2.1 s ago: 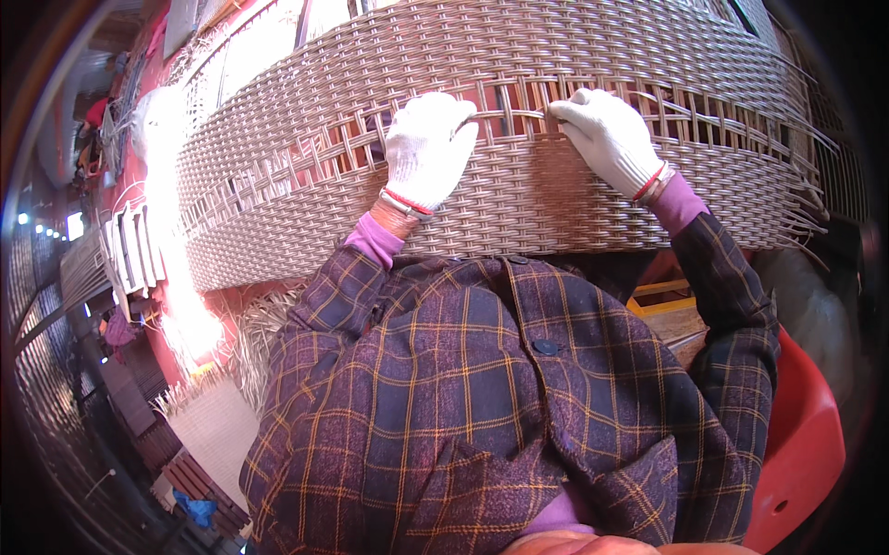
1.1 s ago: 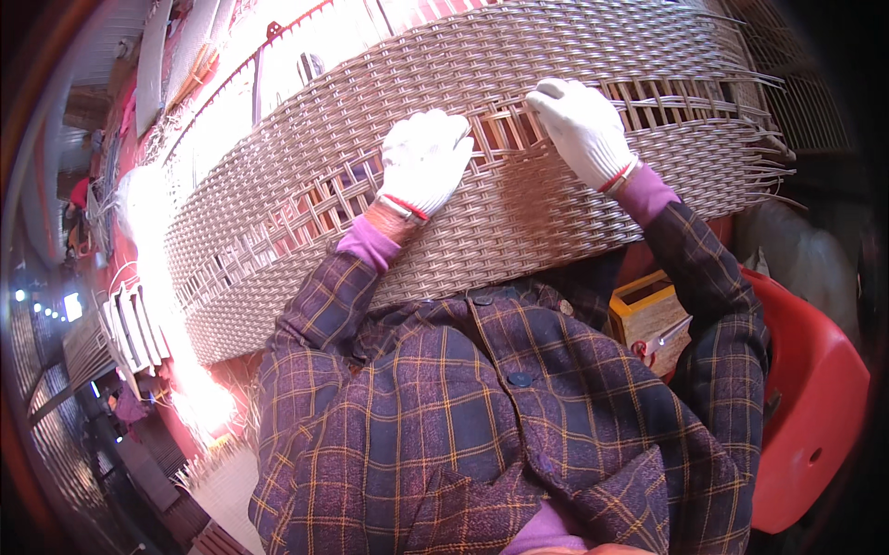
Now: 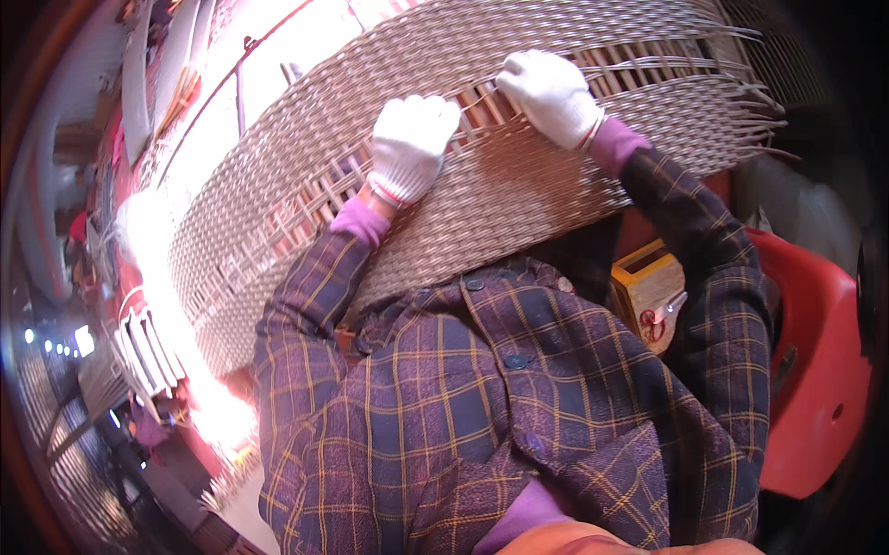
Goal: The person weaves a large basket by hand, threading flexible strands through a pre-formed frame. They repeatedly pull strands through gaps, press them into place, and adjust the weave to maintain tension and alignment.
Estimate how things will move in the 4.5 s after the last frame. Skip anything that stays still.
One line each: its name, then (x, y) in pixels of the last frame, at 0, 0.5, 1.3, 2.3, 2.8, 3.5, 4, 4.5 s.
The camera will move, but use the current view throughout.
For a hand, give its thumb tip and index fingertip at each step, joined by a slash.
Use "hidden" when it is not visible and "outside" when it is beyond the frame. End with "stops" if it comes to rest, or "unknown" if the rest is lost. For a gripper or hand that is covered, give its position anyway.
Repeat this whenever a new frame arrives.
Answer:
large woven wicker panel: (444, 132) (467, 115) (494, 92) (503, 87) (526, 77) (545, 73) (559, 67) (554, 81)
long wicker weaving strand: (476, 86) (508, 122) (618, 68) (626, 60) (670, 67) (692, 70) (702, 48) (706, 35)
left hand: (452, 120)/(453, 108) (477, 133)/(488, 119) (607, 74)/(598, 68) (617, 66)/(615, 61) (644, 68)/(638, 62) (656, 67)/(652, 64) (689, 54)/(689, 45) (718, 57)/(708, 61)
right hand: (513, 93)/(497, 77) (554, 133)/(538, 108) (639, 72)/(634, 56) (632, 50)/(651, 41) (676, 85)/(692, 73) (725, 64)/(719, 67) (715, 37)/(713, 33) (697, 26)/(691, 33)

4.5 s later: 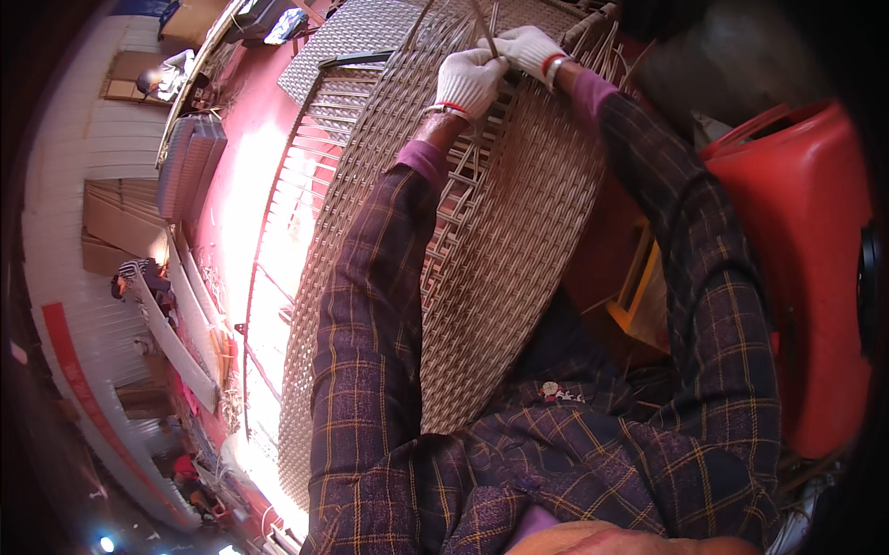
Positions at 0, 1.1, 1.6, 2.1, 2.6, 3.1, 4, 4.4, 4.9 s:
large woven wicker panel: (438, 225) (433, 217) (422, 250) (418, 272) (399, 344) (401, 354) (403, 330) (408, 316) (413, 292)
long wicker weaving strand: (489, 44) (504, 111) (514, 119) (508, 118) hidden hidden hidden hidden hidden
left hand: (508, 59)/(509, 72) (491, 185)/(479, 160) (531, 209)/(497, 172) (520, 228)/(503, 202) (418, 366)/(392, 353) (390, 321)/(359, 310) (429, 333)/(412, 326) stops
right hand: (480, 43)/(489, 49) (524, 48)/(535, 68) (535, 48)/(536, 60) (545, 38)/(556, 42) (431, 298)/(414, 290) (442, 292)/(423, 281) (406, 301)/(408, 302) (450, 223)/(432, 218) (481, 148)/(471, 142)

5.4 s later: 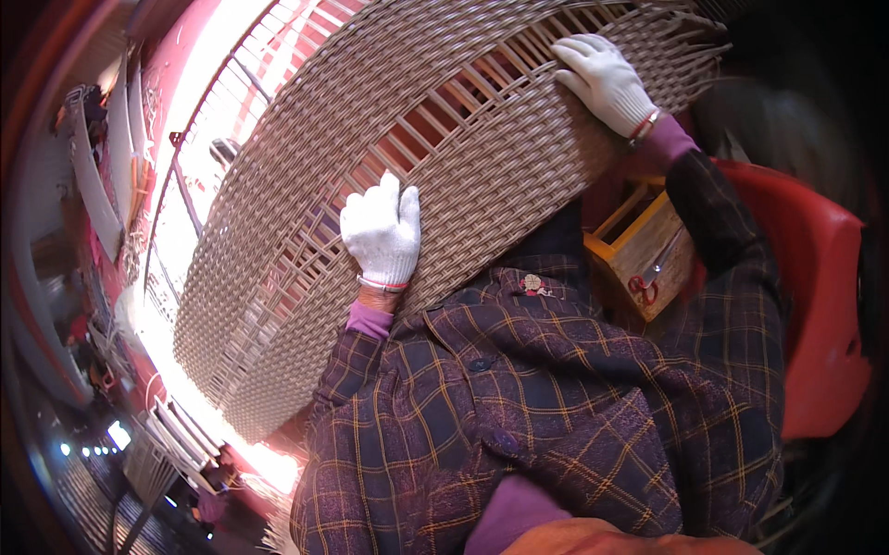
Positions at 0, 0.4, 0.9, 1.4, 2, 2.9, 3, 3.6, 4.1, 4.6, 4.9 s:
large woven wicker panel: (403, 160) (340, 234) (304, 265) (296, 274) (325, 230) (330, 239) (322, 242) (297, 272) (308, 263) (357, 212) (393, 171)
left hand: (414, 189)/(394, 175) (428, 204)/(399, 180) (281, 305)/(271, 294) (273, 313)/(270, 302) (268, 302)/(265, 287) (358, 237)/(335, 235) (368, 242)/(342, 235) (310, 333)/(284, 331) (311, 414)/(313, 398) (279, 418)/(287, 395) (275, 419)/(286, 404)
right hand: (560, 71)/(555, 41) (480, 135)/(453, 101) (336, 258)/(307, 253) (326, 258)/(312, 252) (359, 160)/(291, 154) (347, 158)/(268, 144) (342, 154)/(264, 145) (307, 177)/(229, 182) (282, 242)/(215, 246) (249, 247)/(202, 232) (241, 218)/(239, 183)

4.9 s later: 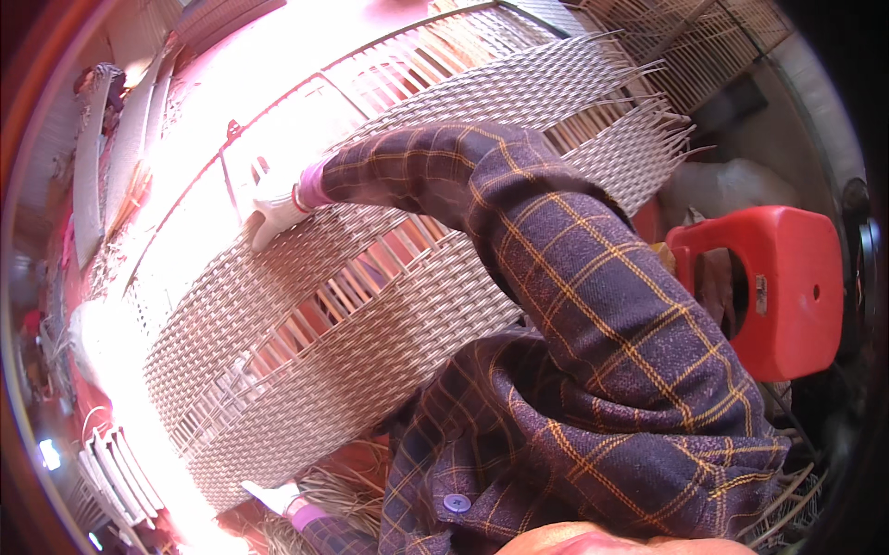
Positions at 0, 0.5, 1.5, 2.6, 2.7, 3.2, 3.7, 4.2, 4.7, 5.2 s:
large woven wicker panel: (403, 250) (305, 320) (260, 343) (247, 358) (242, 358) (220, 386) (219, 380) (221, 383) (226, 383) (229, 384)
left hand: (239, 483)/(249, 471) (294, 472)/(274, 459) (288, 467)/(303, 450) (242, 399)/(230, 390) (247, 404)/(235, 396) (180, 473)/(176, 469) (184, 472)/(181, 466) (185, 472)/(186, 471) (170, 459)/(172, 460) (180, 473)/(179, 471)
right hand: (261, 253)/(260, 221) (270, 209)/(279, 194) (311, 232)/(260, 229) (311, 232)/(270, 222) (312, 228)/(271, 217) (326, 209)/(279, 199) (333, 211)/(286, 181) (340, 202)/(289, 174) (342, 200)/(284, 181) (340, 210)/(295, 178)

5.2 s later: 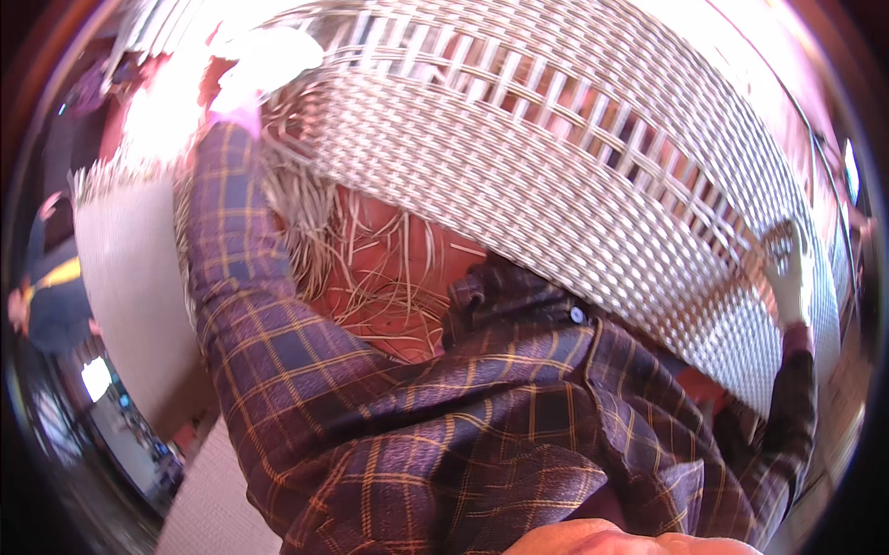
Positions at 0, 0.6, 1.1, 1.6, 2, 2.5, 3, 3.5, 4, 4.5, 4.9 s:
large woven wicker panel: (618, 146) (610, 147) (601, 124) (599, 125) (600, 124) (596, 124) (582, 112) (538, 118) (524, 115) (537, 108) (541, 111)
thin tan wicker strand: hidden hidden hidden hidden hidden hidden (360, 42) (329, 38) (328, 42) (321, 32) (321, 32)
left hand: (310, 50)/(307, 46) (327, 60)/(335, 56) (303, 69)/(309, 60) (307, 63)/(311, 54) (301, 64)/(300, 59) (339, 43)/(338, 37) (332, 51)/(333, 46) (330, 46)/(331, 38) (322, 56)/(326, 53) (341, 40)/(335, 49) (324, 71)/(319, 73)
right hand: (770, 262)/(791, 220) (774, 259)/(794, 218) (774, 262)/(794, 217) (773, 260)/(793, 216) (771, 259)/(793, 216) (777, 261)/(796, 218) (523, 66)/(505, 54) (333, 50)/(341, 28) (337, 42)/(341, 38) (316, 33)/(325, 36) (323, 3)/(327, 15)

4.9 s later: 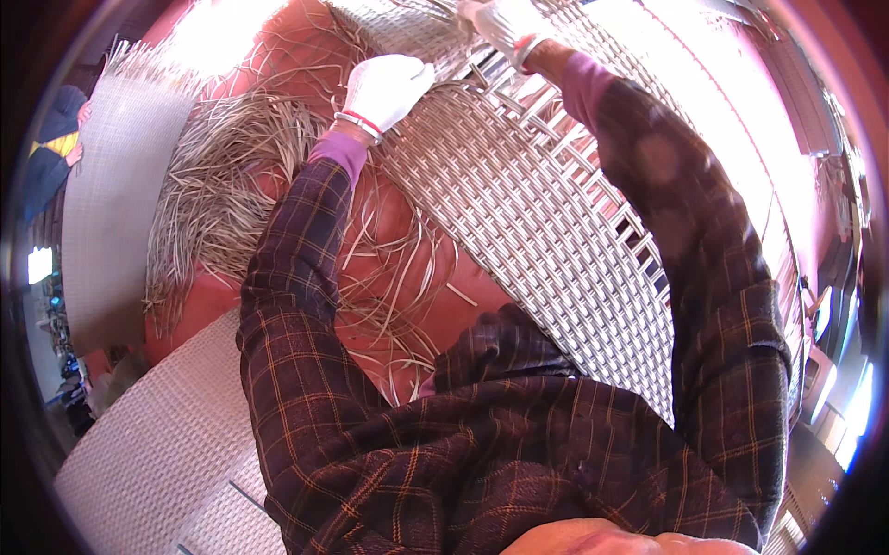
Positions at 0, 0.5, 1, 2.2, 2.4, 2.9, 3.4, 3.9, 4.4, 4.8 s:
large woven wicker panel: (597, 201) (613, 219) (607, 216) (617, 251) (610, 223) (646, 281) (650, 299) (613, 248) (655, 285) (654, 282)
thin tan wicker strand: (444, 35) (476, 84) (478, 84) (578, 129) (631, 170) hidden hidden hidden hidden hidden
left hand: (429, 73)/(419, 72) (434, 75)/(416, 82) (432, 72)/(415, 83) (414, 72)/(406, 71) (417, 74)/(410, 64) (412, 56)/(424, 44) (390, 28)/(386, 25) outside (582, 164)/(594, 156) (611, 271)/(620, 253)
right hand: (463, 9)/(458, 22) (522, 108)/(528, 101) (520, 75)/(525, 76) (620, 174)/(625, 169) (651, 197)/(647, 190) (751, 342)/(759, 325) (732, 367)/(760, 341) (728, 381)/(766, 338) (715, 357)/(726, 336) (659, 329)/(672, 314)

